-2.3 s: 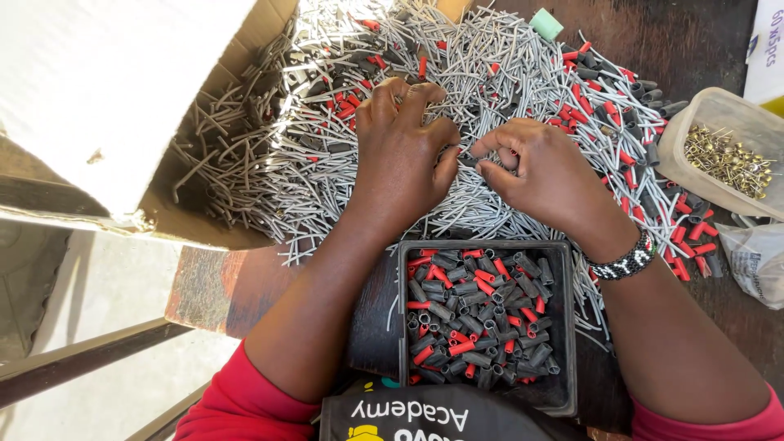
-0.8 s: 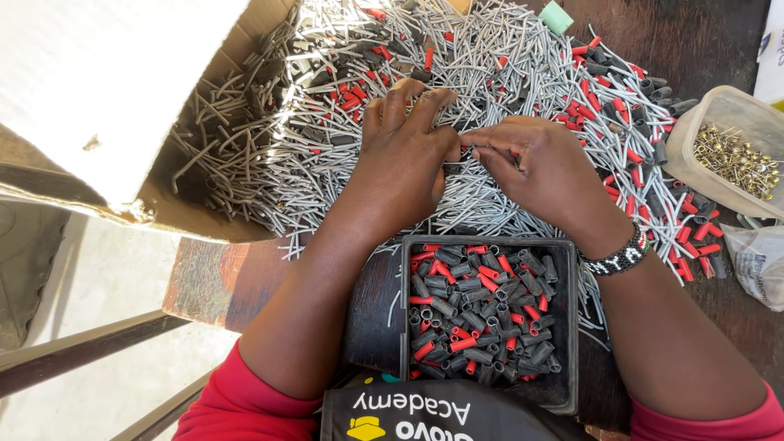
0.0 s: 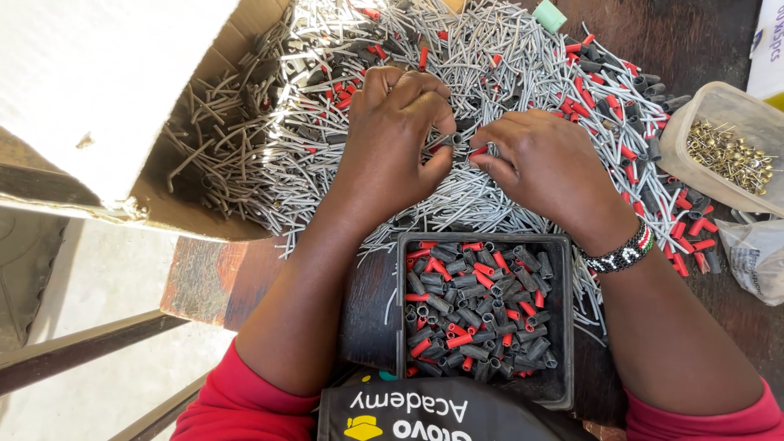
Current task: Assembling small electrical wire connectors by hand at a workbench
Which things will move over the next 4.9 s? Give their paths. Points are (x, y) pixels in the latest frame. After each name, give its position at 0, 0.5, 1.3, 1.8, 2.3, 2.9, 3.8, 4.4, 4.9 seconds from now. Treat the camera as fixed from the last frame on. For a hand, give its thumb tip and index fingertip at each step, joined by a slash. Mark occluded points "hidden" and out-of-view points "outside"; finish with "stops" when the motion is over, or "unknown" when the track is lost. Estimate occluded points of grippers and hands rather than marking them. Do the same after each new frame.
bunch of black and red sleeves: hidden hidden (509, 138) (529, 154) (527, 157) (513, 145) (533, 141) (455, 286) (455, 286)
short grey wire: hidden hidden hidden hidden hidden hidden (478, 139) (489, 140) (499, 142)
left hand: (442, 148)/(442, 132) (456, 133)/(454, 115) (494, 155)/(468, 153) (426, 177)/(448, 169) (444, 162)/(450, 156) (496, 148)/(503, 133) (472, 133)/(470, 144) (458, 119)/(424, 143) (495, 152)/(482, 150)
right hand: (470, 163)/(481, 149) (487, 147)/(486, 152) (483, 137)/(472, 135) (510, 113)/(498, 122) (501, 114)/(480, 121) (514, 110)/(485, 119) (543, 115)/(518, 116) (511, 174)/(478, 178) (501, 116)/(509, 122)

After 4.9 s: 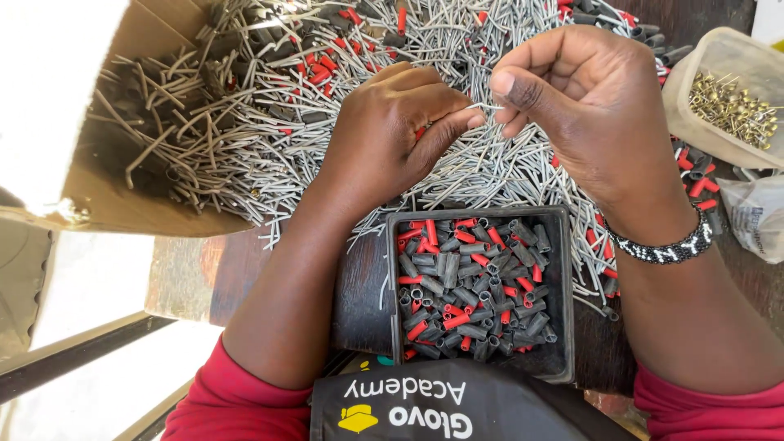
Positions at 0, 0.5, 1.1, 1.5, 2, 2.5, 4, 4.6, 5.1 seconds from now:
short grey wire: (486, 107) (462, 98) hidden hidden hidden hidden hidden hidden hidden
black connector sleeve: (449, 91) (449, 91) (449, 91) (456, 97) (473, 69) (490, 65) hidden hidden hidden
red connector sleeve: (420, 131) (423, 134) (425, 136) (433, 113) (458, 72) (472, 79) hidden hidden hidden
left hand: (483, 119)/(469, 117) (486, 124)/(449, 135) (423, 148)/(421, 136) (422, 116)/(427, 111) (451, 78)/(452, 76) (477, 92)/(468, 93) (470, 164)/(469, 121) (477, 141)/(480, 98) (470, 130)/(464, 122)
right hand: (488, 77)/(497, 83) (467, 101)/(469, 98) (471, 82)/(458, 85) (464, 104)/(460, 91) (474, 83)/(475, 80) (478, 86)/(465, 75) (556, 140)/(568, 148) (572, 157)/(586, 161) (576, 148)/(572, 155)

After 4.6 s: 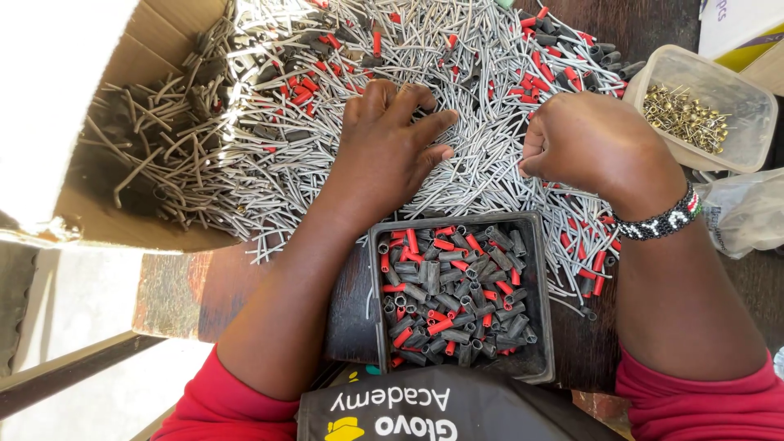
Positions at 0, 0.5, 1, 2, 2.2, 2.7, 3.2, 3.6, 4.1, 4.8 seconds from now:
black connector sleeve: hidden hidden hidden hidden (452, 154) (442, 132) stops
bunch of red sleeves: hidden hidden hidden hidden hidden (535, 77) (544, 78) (555, 88) (532, 93) (504, 219)
left hand: (453, 155)/(454, 114) (446, 144)/(439, 137) (462, 174)/(472, 164) (453, 177)/(465, 175) (449, 164)/(455, 154) (439, 136)/(452, 127) (438, 139)/(449, 129) stops
right hand: (542, 167)/(555, 170) (545, 159)/(543, 165) (547, 81)/(539, 78) (518, 102)/(544, 99) (529, 112)/(534, 115) (538, 75)/(543, 79) (543, 64)/(542, 63) (539, 106)/(528, 99) (523, 107)/(528, 104) (493, 231)/(480, 241)

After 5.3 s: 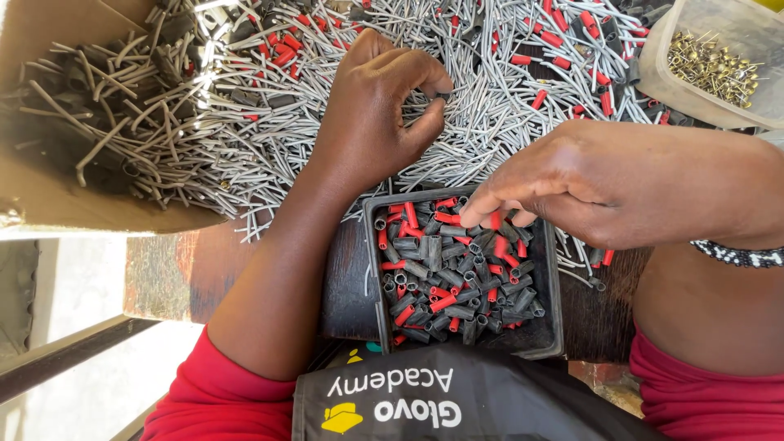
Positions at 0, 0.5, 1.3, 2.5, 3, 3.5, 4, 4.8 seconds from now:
black connector sleeve: (442, 96) (459, 85) hidden hidden hidden hidden hidden hidden
bunch of red sleeves: (495, 220) (455, 217) stops
red connector sleeve: (521, 60) (521, 60) (521, 60) (527, 54) (499, 172) hidden hidden hidden
left hand: (435, 101)/(447, 91) (456, 93)/(456, 83) (437, 100)/(439, 82) (469, 147)/(464, 141) (468, 120)/(466, 119) (501, 204)/(509, 192) (490, 162)/(483, 160) (449, 115)/(449, 110)
right hand: (517, 185)/(462, 224) (472, 101)/(467, 79) (554, 88)/(550, 89) (534, 64)/(534, 63) (503, 176)/(507, 179) (570, 61)/(573, 68) (574, 129)/(566, 149) (558, 117)/(558, 125)

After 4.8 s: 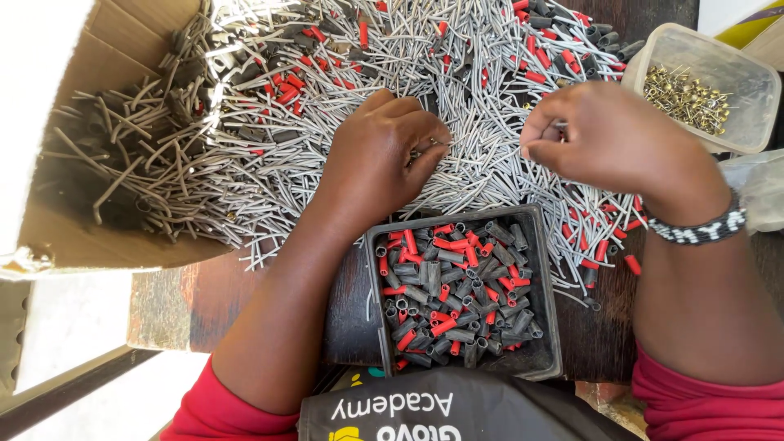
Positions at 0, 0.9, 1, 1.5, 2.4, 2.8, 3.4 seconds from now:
red connector sleeve: hidden hidden hidden hidden (520, 89) (532, 63) (528, 71)
left hand: (444, 148)/(444, 143) (444, 153)/(442, 144) (445, 153)/(442, 143) (440, 148)/(439, 137) (286, 100)/(289, 86) (283, 101)/(273, 99) (315, 82)/(319, 73)
right hand: (547, 147)/(547, 155) (558, 71)/(544, 70) (554, 73)/(544, 74) (539, 86)/(535, 87) (528, 95)/(518, 70) (523, 71)/(530, 67) (506, 82)/(523, 79)

